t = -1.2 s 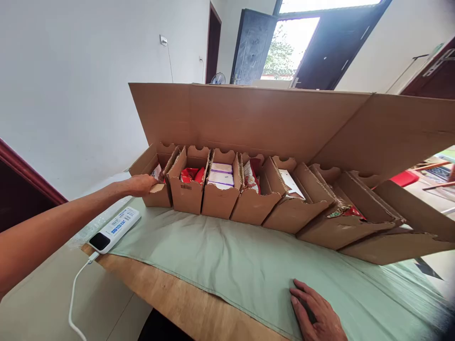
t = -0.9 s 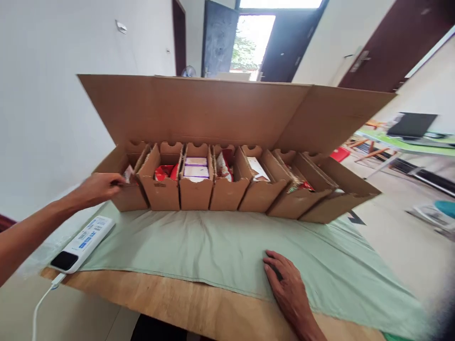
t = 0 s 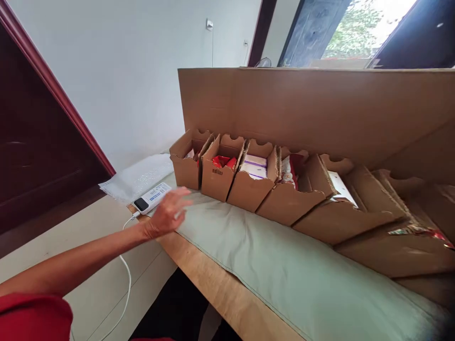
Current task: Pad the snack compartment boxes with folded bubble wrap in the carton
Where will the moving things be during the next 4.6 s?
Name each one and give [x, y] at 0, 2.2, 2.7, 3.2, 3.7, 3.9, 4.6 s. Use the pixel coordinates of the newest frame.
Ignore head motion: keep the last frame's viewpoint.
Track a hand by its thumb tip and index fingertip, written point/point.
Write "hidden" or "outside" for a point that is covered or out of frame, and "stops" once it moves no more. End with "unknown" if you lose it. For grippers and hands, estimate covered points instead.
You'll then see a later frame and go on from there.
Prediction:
clear bubble wrap sheet: hidden [150, 168] [149, 181] [218, 257] [312, 298] [297, 313] [313, 319]
left hand: [181, 208]/[189, 203] [138, 167]/[141, 165] [141, 188]/[138, 189] [235, 229]/[229, 226] [235, 272]/[238, 280] [226, 288]/[236, 285] [251, 277]/[244, 277]

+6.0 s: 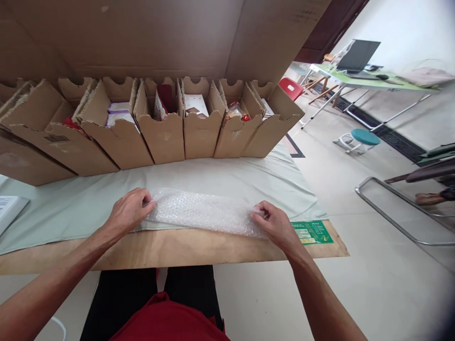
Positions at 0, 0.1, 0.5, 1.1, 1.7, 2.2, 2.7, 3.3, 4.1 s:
clear bubble wrap sheet: [204, 211] [206, 217] [213, 235] [206, 205] [208, 203] [215, 212] [220, 209] [223, 216] [222, 229]
left hand: [151, 200]/[145, 205] [151, 196]/[147, 200] [212, 180]/[213, 176] [191, 241]/[197, 210] [191, 239]/[199, 229] [194, 233]/[202, 230] [201, 217]/[207, 209] [195, 233]/[208, 232] [191, 243]/[208, 247]
right hand: [253, 214]/[256, 215] [254, 224]/[256, 219] [225, 282]/[237, 254] [232, 219]/[216, 208] [215, 242]/[209, 221] [221, 231]/[214, 228] [215, 242]/[213, 226] [220, 253]/[220, 246] [219, 220]/[217, 216]

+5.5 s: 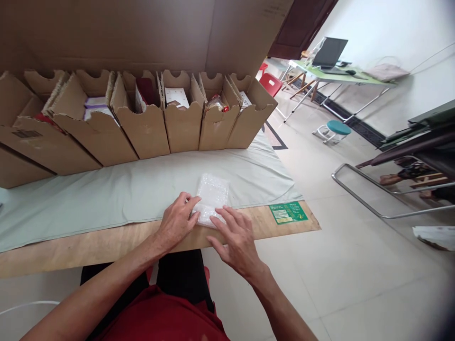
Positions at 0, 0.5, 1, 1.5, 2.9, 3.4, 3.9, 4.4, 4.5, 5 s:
clear bubble wrap sheet: [211, 200] [211, 207] [200, 218] [200, 224] [186, 223] [143, 222] [143, 262] [218, 162] [208, 178] [184, 192]
cardboard compartment box with white Super Meal carton: [251, 114] [251, 114] [251, 114] [251, 114] [258, 158] [192, 193] [216, 145] [204, 183] [207, 182] [211, 177]
left hand: [195, 210]/[200, 200] [199, 205]/[201, 195] [199, 212]/[187, 191] [205, 209]/[194, 195] [182, 219]/[184, 212] [130, 219]/[139, 207] [147, 220]/[168, 215] [172, 206]/[187, 188] [175, 204]/[190, 199] [173, 205]/[185, 203]
right hand: [214, 229]/[211, 218] [215, 219]/[212, 208] [216, 217]/[211, 209] [217, 198]/[211, 199] [269, 173]/[269, 185] [171, 175]/[190, 192] [169, 224]/[139, 225] [233, 158]/[235, 147] [219, 174]/[214, 154] [194, 196]/[195, 196]

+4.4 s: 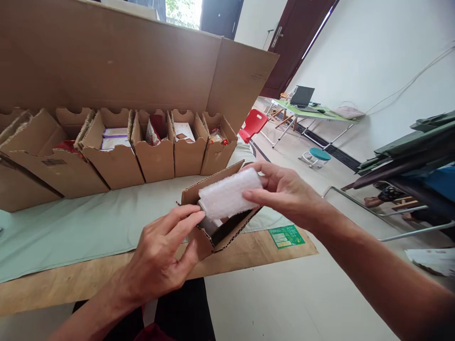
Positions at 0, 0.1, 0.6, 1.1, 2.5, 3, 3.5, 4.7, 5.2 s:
clear bubble wrap sheet: [229, 194] [219, 206] [196, 218] [204, 227] [174, 187] [192, 218] hidden hidden hidden
cardboard compartment box with white Super Meal carton: [220, 213] [221, 211] [224, 207] [222, 215] [220, 182] [227, 209] [264, 184] [247, 146] [243, 141]
left hand: [188, 232]/[204, 216] [190, 229]/[204, 226] [187, 231]/[199, 229] [188, 234]/[202, 228] [190, 221]/[172, 192] [208, 258]/[185, 223] [251, 260]/[262, 231] [219, 226]/[219, 209] [217, 224]/[218, 206]
right hand: [242, 192]/[241, 181] [229, 204]/[223, 185] [205, 222]/[204, 221] [221, 199]/[214, 196] [241, 207]/[245, 194] [268, 208]/[255, 196] [299, 167]/[266, 164] [250, 166]/[251, 160] [224, 151]/[220, 149]

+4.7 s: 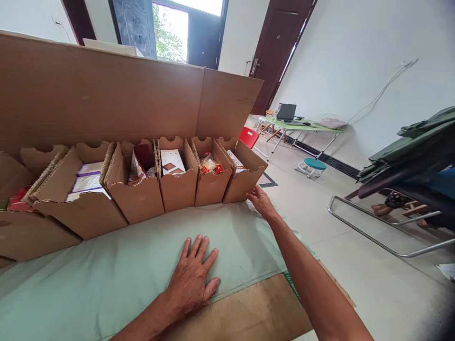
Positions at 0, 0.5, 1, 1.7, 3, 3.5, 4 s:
cardboard compartment box with red and gold snack bag: [211, 173] [212, 175] [297, 298] [195, 270] [180, 216] stops
left hand: [219, 281]/[218, 253] [216, 278]/[216, 249] [204, 262]/[191, 217] [145, 322]/[133, 272] outside unknown
right hand: [248, 194]/[248, 186] [218, 181]/[212, 178] outside/[381, 323] [233, 294]/[229, 277] unknown

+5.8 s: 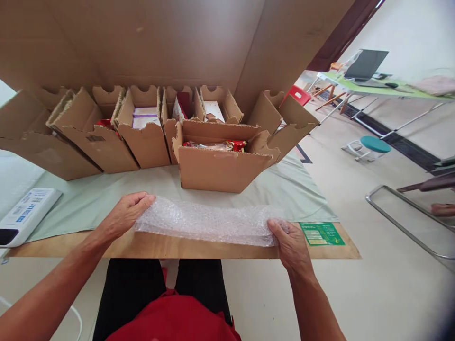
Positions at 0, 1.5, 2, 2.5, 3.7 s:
clear bubble wrap sheet: [211, 223] [114, 190] [116, 194] stops
clear bubble wrap sheet: hidden outside outside outside [229, 226]
left hand: [157, 197]/[147, 211] [5, 192]/[5, 191] outside outside [197, 227]/[190, 231]
right hand: [266, 219]/[270, 231] [164, 195]/[173, 178] [193, 226]/[188, 211] [172, 230]/[168, 224] [265, 222]/[265, 211]

